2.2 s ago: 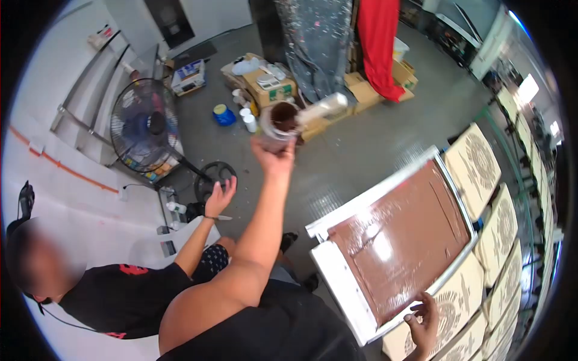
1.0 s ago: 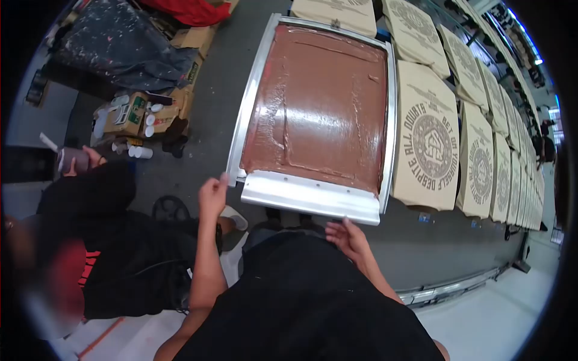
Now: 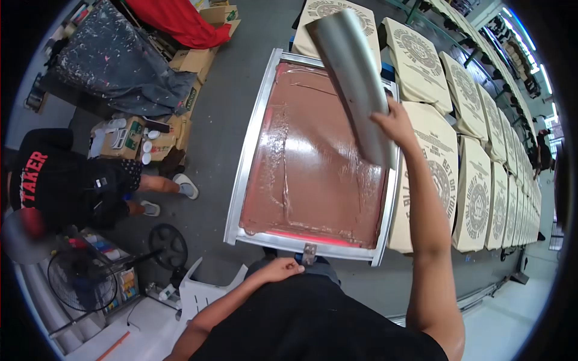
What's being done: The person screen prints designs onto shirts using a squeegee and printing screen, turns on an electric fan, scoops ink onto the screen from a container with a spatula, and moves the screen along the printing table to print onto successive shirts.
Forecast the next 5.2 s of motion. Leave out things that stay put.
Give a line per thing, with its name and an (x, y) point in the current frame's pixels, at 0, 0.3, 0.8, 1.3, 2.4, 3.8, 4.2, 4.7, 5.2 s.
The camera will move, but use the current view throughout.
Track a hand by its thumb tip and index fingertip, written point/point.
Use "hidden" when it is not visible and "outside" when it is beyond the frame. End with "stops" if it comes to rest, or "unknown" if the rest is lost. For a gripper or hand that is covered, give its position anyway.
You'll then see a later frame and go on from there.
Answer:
aluminum squeegee with green blade: (355, 86) (340, 70) (339, 75) (317, 209) (340, 72) (315, 243) (317, 228) (336, 102) (328, 174)
left hand: (303, 270)/(298, 272) (309, 269)/(307, 271) (312, 265)/(304, 274) (313, 264)/(307, 272) (297, 64)/(301, 52) (257, 241)/(263, 229) (258, 227)/(264, 216) (296, 93)/(296, 85) (268, 161)/(272, 149)
right hand: (372, 115)/(372, 104) (359, 75)/(353, 66) (355, 80)/(345, 71) (339, 223)/(331, 208) (385, 88)/(383, 78) (376, 257)/(371, 244) (370, 249)/(367, 234) (388, 121)/(381, 108) (394, 188)/(385, 175)

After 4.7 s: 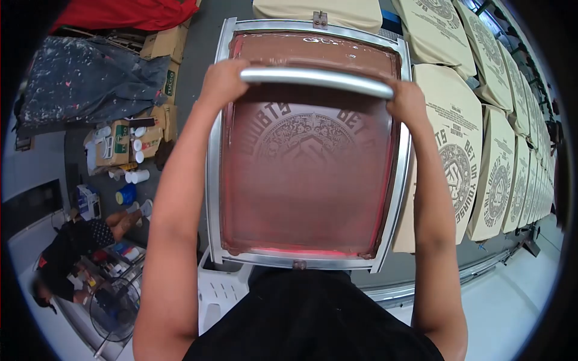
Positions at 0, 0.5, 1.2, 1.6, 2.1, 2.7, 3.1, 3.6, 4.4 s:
aluminum squeegee with green blade: (318, 79) (307, 199) (305, 200) (320, 47) (301, 266) (313, 131) (323, 40) (308, 26) (300, 245)
left hand: (254, 80)/(253, 69) (226, 192)/(228, 177) (233, 202)/(237, 189) (258, 55)/(252, 45) (235, 265)/(239, 256) (235, 131)/(242, 119) (257, 52)/(249, 40) (297, 282)/(294, 283) (302, 277)/(299, 285)
right hand: (395, 101)/(385, 82) (397, 209)/(387, 190) (379, 217)/(374, 200) (395, 71)/(387, 57) (373, 273)/(364, 260) (390, 152)/(382, 133) (399, 62)/(387, 47) (381, 41)/(369, 28) (334, 253)/(323, 240)

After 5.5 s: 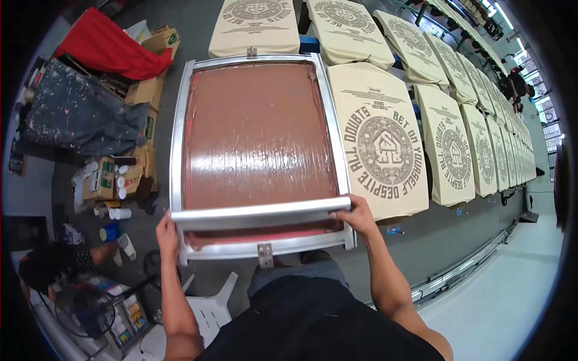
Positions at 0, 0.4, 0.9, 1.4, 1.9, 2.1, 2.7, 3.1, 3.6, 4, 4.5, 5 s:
aluminum squeegee with green blade: (262, 214) (385, 206) (400, 192) (396, 193) (408, 206) (395, 206) (407, 217) (414, 224) (414, 224) (418, 219) (422, 216) (413, 215)
aluminum-framed printing screen: (258, 149) (367, 144) (375, 147) (376, 147) (377, 136) stops
left hand: (171, 213)/(175, 209) (306, 201)/(303, 197) (335, 194)/(326, 192) (332, 193)/(326, 191) (369, 209)/(359, 199) (418, 260)/(416, 244) (337, 221)/(341, 232) (288, 246)/(297, 249) (272, 222)/(285, 227) (290, 255)/(302, 243) (286, 307)/(292, 308) (288, 291)/(294, 291)
right hand: (333, 217)/(335, 206) (436, 210)/(437, 200) (446, 192)/(444, 183) (442, 194)/(440, 186) (445, 203)/(442, 195) (443, 204)/(439, 195) (442, 202)/(437, 198) (438, 201)/(437, 197) (440, 200)/(438, 196) stops

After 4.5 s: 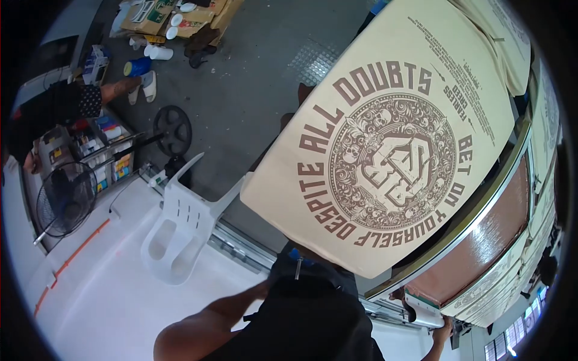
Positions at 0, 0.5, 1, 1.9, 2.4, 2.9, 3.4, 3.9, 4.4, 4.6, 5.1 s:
aluminum squeegee with green blade: (423, 311) (421, 306) (420, 297) (478, 304) (486, 281) (489, 285) (497, 286) (522, 229) (461, 309) (431, 330) (418, 321)
left hand: (276, 279)/(280, 282) (288, 266)/(293, 269) (372, 316)/(371, 306) (471, 303)/(483, 297) (498, 283)/(507, 272) (497, 289)/(506, 281) (490, 281)/(503, 274) (513, 212)/(523, 208) (444, 303)/(457, 300) (409, 328)/(421, 326) (392, 320)/(404, 318)
right hand: (441, 322)/(445, 317) (441, 324)/(443, 318) (436, 326)/(441, 321) (474, 314)/(479, 311) (486, 300)/(488, 294) (488, 299)/(490, 295) (492, 298)/(498, 294) (514, 250)/(521, 245) (465, 318)/(473, 311) (441, 335)/(446, 329) (429, 329)/(434, 323)

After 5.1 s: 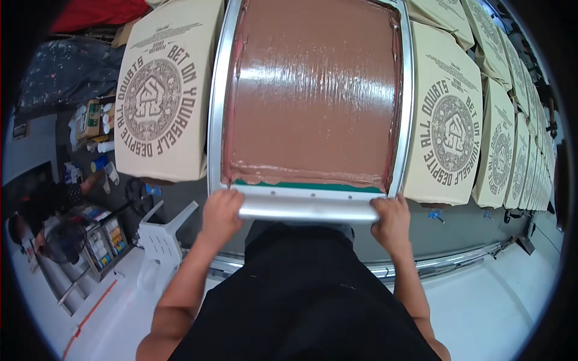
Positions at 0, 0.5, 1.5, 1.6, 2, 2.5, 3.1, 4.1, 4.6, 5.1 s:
aluminum squeegee with green blade: (307, 203) (323, 28) (308, 195) (310, 149) (327, 4) outside outside (324, 195) (341, 178) (448, 209)
aluminum-framed printing screen: (312, 95) (312, 95) (312, 95) (312, 95) (312, 95) (312, 95) (308, 92) (352, 116) (357, 102) (404, 119)
left hand: (238, 208)/(241, 195) (254, 28)/(258, 18) (235, 202)/(240, 185) (235, 159)/(242, 144) (270, 1)/outside (287, 133)/(270, 133) (307, 220)/(303, 229) (265, 218)/(261, 222) (193, 152)/(203, 155) (204, 254)/(198, 240)
right hand: (382, 219)/(374, 202) (397, 53)/(388, 39) (380, 208)/(374, 190) (385, 174)/(380, 153) (396, 26)/(386, 14) outside outside (392, 208)/(396, 193) (391, 193)/(395, 180) (440, 210)/(444, 197)

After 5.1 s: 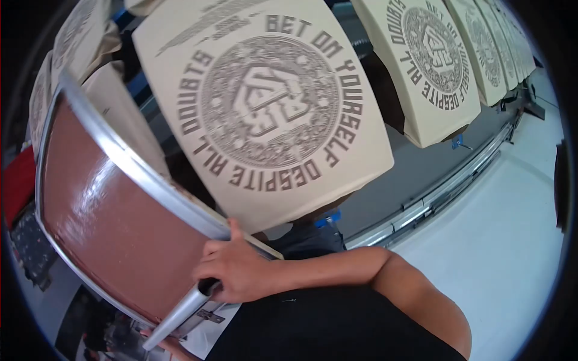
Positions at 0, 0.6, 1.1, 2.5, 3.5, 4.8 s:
aluminum squeegee with green blade: (181, 314) (234, 274) (226, 248) (327, 226) (311, 182) (226, 32)
aluminum-framed printing screen: (126, 221) (143, 178) (130, 173) (262, 144) (271, 134) (246, 83)
left hand: (141, 331)/(146, 320) (156, 346)/(158, 335) (155, 347)/(159, 339) (201, 271)/(217, 264) (197, 238)/(213, 227) (138, 106)/(132, 89)
right hand: (213, 294)/(203, 282) (279, 257)/(275, 233) (271, 236)/(273, 211) (427, 211)/(431, 191) (410, 163)/(410, 145) (356, 4)/outside

